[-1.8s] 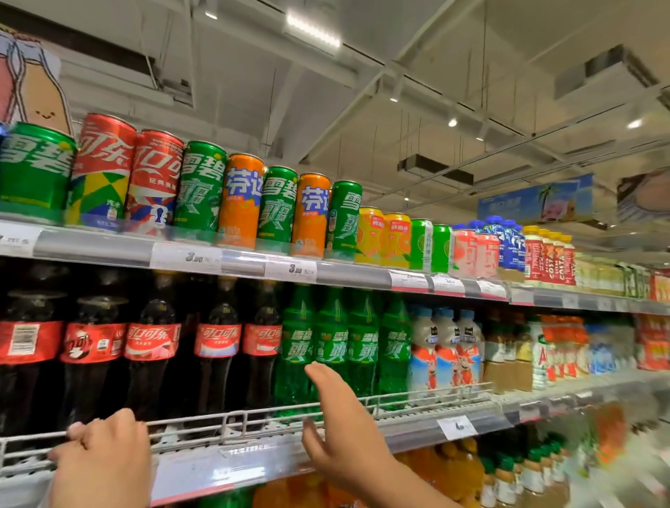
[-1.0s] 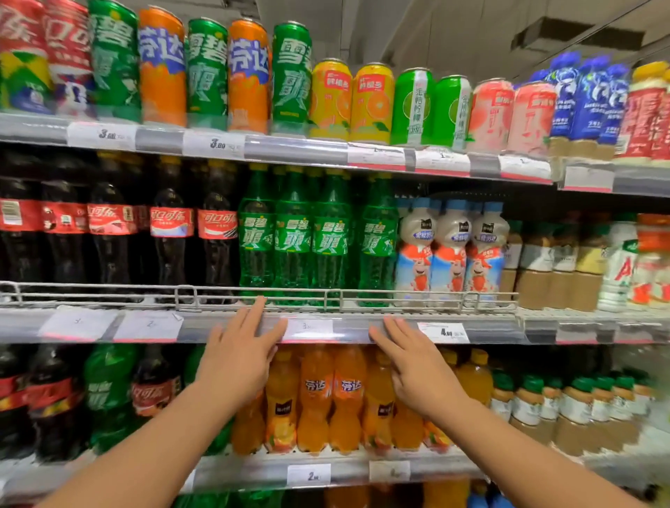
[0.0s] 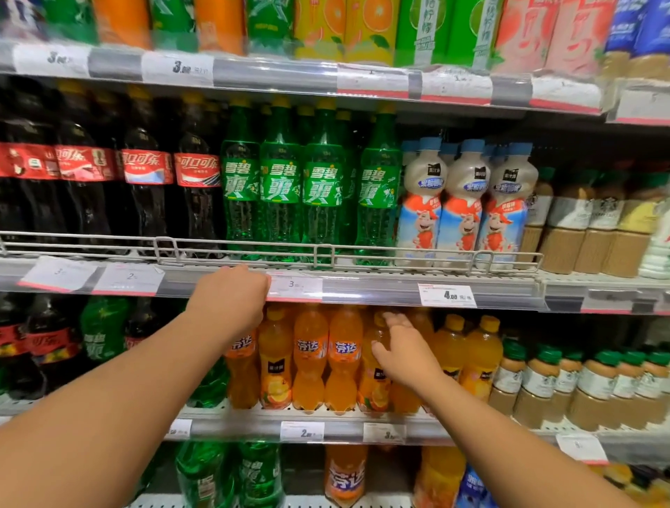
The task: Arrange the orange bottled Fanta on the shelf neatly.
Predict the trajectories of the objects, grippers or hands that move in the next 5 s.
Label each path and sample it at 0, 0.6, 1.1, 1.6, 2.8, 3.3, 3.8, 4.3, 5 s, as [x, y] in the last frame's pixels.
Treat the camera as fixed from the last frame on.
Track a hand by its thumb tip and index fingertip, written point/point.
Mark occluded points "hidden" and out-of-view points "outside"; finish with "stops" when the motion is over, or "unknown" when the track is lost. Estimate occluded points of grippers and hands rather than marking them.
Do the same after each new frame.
orange Fanta bottle: [410, 367] [410, 367] [400, 373] [324, 400] outside [24, 315] [168, 345] [292, 339] [316, 334]
orange juice bottle with black logo: [275, 358] [275, 358] [275, 358] [275, 358] [269, 367] [265, 370] [408, 398] [419, 366] [410, 368]
left hand: [247, 296]/[259, 285] [248, 297]/[258, 285] [243, 301]/[255, 287] [280, 343]/[270, 275] [196, 298]/[191, 241] [205, 303]/[213, 252] [270, 325]/[255, 245] [320, 319]/[301, 248] [325, 318]/[314, 255]
right hand: [372, 339]/[384, 309] [404, 321]/[414, 325] [409, 321]/[430, 334] [375, 314]/[400, 335] [261, 325]/[265, 345] [254, 339]/[269, 332] [406, 352]/[418, 334] [423, 331]/[443, 337] [411, 331]/[420, 326]

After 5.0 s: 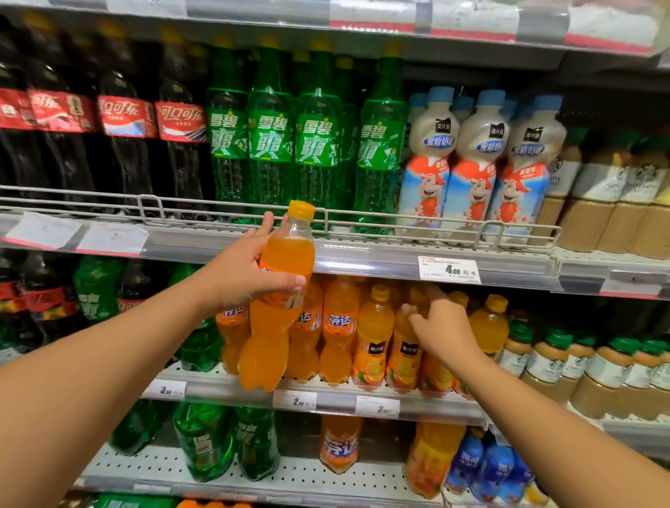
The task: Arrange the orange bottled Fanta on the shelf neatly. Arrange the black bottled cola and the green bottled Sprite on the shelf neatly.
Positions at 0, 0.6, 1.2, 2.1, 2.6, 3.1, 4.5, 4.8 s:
orange Fanta bottle: [277, 299] [281, 307] [226, 388] [252, 326] [257, 322] [260, 321] [248, 329] [248, 329]
orange juice bottle with black logo: [406, 344] [396, 329] stops
left hand: [309, 286]/[301, 217] [311, 307]/[291, 215] [221, 338]/[235, 281] [159, 294]/[176, 230] [160, 296]/[172, 230] [156, 294]/[172, 232] [125, 300]/[159, 230] [16, 293]/[38, 220]
right hand: [409, 305]/[419, 301] [368, 329]/[371, 300] [222, 335]/[253, 347] [254, 287]/[273, 303] [247, 271]/[270, 301] [266, 291]/[278, 288] [215, 270]/[207, 235] [219, 276]/[210, 235]

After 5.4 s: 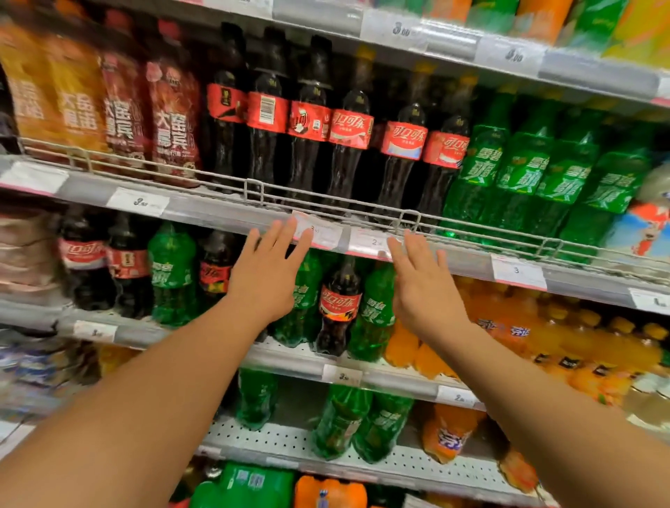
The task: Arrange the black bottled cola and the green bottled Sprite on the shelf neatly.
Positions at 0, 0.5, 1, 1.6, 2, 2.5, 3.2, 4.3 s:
cola bottle with yellow cap: [339, 307] [339, 307] [339, 307] [339, 307] [339, 307] [333, 312] [199, 292] [27, 282]
left hand: [287, 283]/[308, 224] [273, 286]/[303, 225] [215, 275]/[229, 212] [213, 276]/[226, 212] [210, 280]/[226, 214] [209, 277]/[227, 211] [170, 288]/[203, 227] outside/[16, 217]
right hand: [404, 281]/[394, 233] [387, 293]/[386, 242] [375, 300]/[388, 243] [320, 306]/[326, 249] [332, 259]/[347, 286] [330, 270]/[349, 285] [179, 196]/[194, 233] [126, 249]/[187, 234]

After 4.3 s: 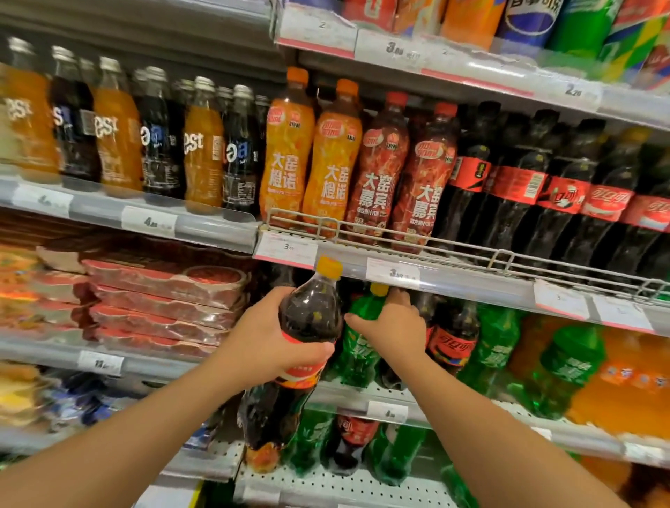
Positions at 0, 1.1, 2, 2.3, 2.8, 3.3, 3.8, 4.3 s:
cola bottle with yellow cap: [294, 361] [429, 458] [496, 458] [500, 462] [507, 465] [463, 460] [365, 409] [361, 355]
green Sprite bottle: [360, 337] [584, 438] [544, 368] [538, 367] [530, 361] stops
left hand: [333, 351]/[312, 299] [502, 486]/[457, 389] [569, 473]/[517, 395] [567, 476]/[520, 396] [573, 480]/[525, 400] [508, 475]/[466, 399] [400, 434]/[385, 359] [337, 299]/[350, 251]
right hand: [347, 314]/[389, 294] [585, 421]/[602, 390] [541, 344]/[557, 340] [527, 336]/[558, 349] [532, 361]/[548, 342] [490, 416]/[475, 398] [376, 358]/[384, 362] [378, 311]/[393, 333]

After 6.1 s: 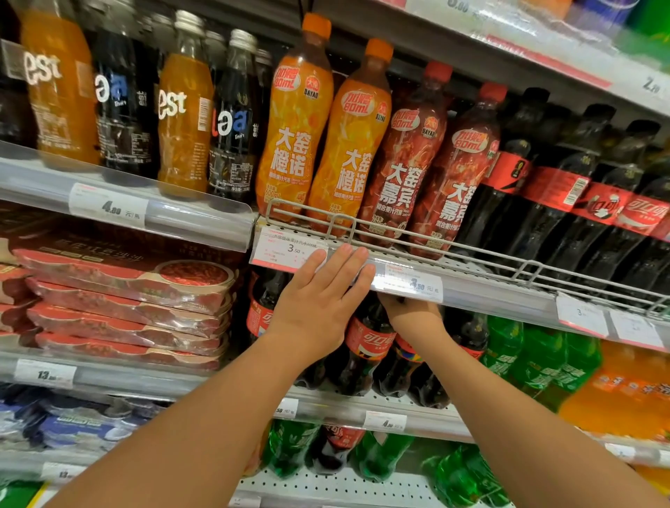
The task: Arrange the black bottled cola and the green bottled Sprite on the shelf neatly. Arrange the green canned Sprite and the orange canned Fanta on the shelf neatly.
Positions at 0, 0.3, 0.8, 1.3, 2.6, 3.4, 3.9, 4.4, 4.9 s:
cola bottle with yellow cap: [366, 341] [366, 344] [368, 346] [381, 349] hidden hidden hidden hidden hidden
left hand: [339, 296]/[357, 260] [340, 294]/[361, 258] [339, 297]/[361, 260] [329, 325]/[347, 280] [653, 151]/outside outside outside outside outside
right hand: [379, 298]/[389, 287] [360, 300]/[386, 281] [369, 307]/[390, 298] [530, 314]/[525, 294] outside outside outside outside outside

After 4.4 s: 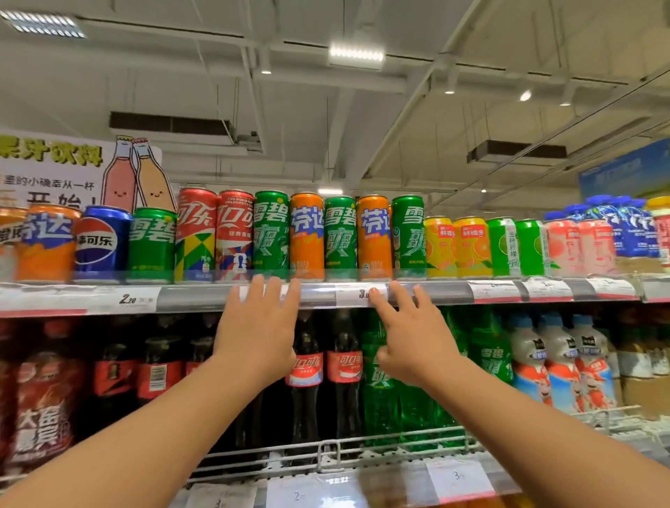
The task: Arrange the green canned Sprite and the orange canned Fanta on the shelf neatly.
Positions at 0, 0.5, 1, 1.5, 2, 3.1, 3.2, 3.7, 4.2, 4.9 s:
tall green Sprite can: [409, 237] [409, 237] [409, 237] [408, 237] [399, 234] [299, 306] [299, 307] [300, 310] [302, 309] [358, 299]
tall orange Fanta can: [307, 236] [307, 236] [307, 236] [307, 236] [307, 236] [307, 236] [307, 236] [306, 228] [305, 225] [431, 195]
left hand: [289, 337]/[296, 277] [346, 312]/[338, 294] [370, 294]/[343, 296] [368, 293]/[343, 293] [365, 278]/[343, 278] [319, 314]/[312, 293] [320, 316]/[307, 290] [321, 318]/[312, 291] [321, 316]/[310, 285] [384, 314]/[381, 282]
right hand: [379, 341]/[372, 283] [389, 325]/[372, 289] [405, 221]/[413, 191] [389, 216]/[412, 196] [385, 209]/[405, 178] [315, 204]/[327, 203] [315, 196]/[318, 183] [283, 207]/[308, 190] [285, 210]/[304, 188] [420, 171]/[425, 147]

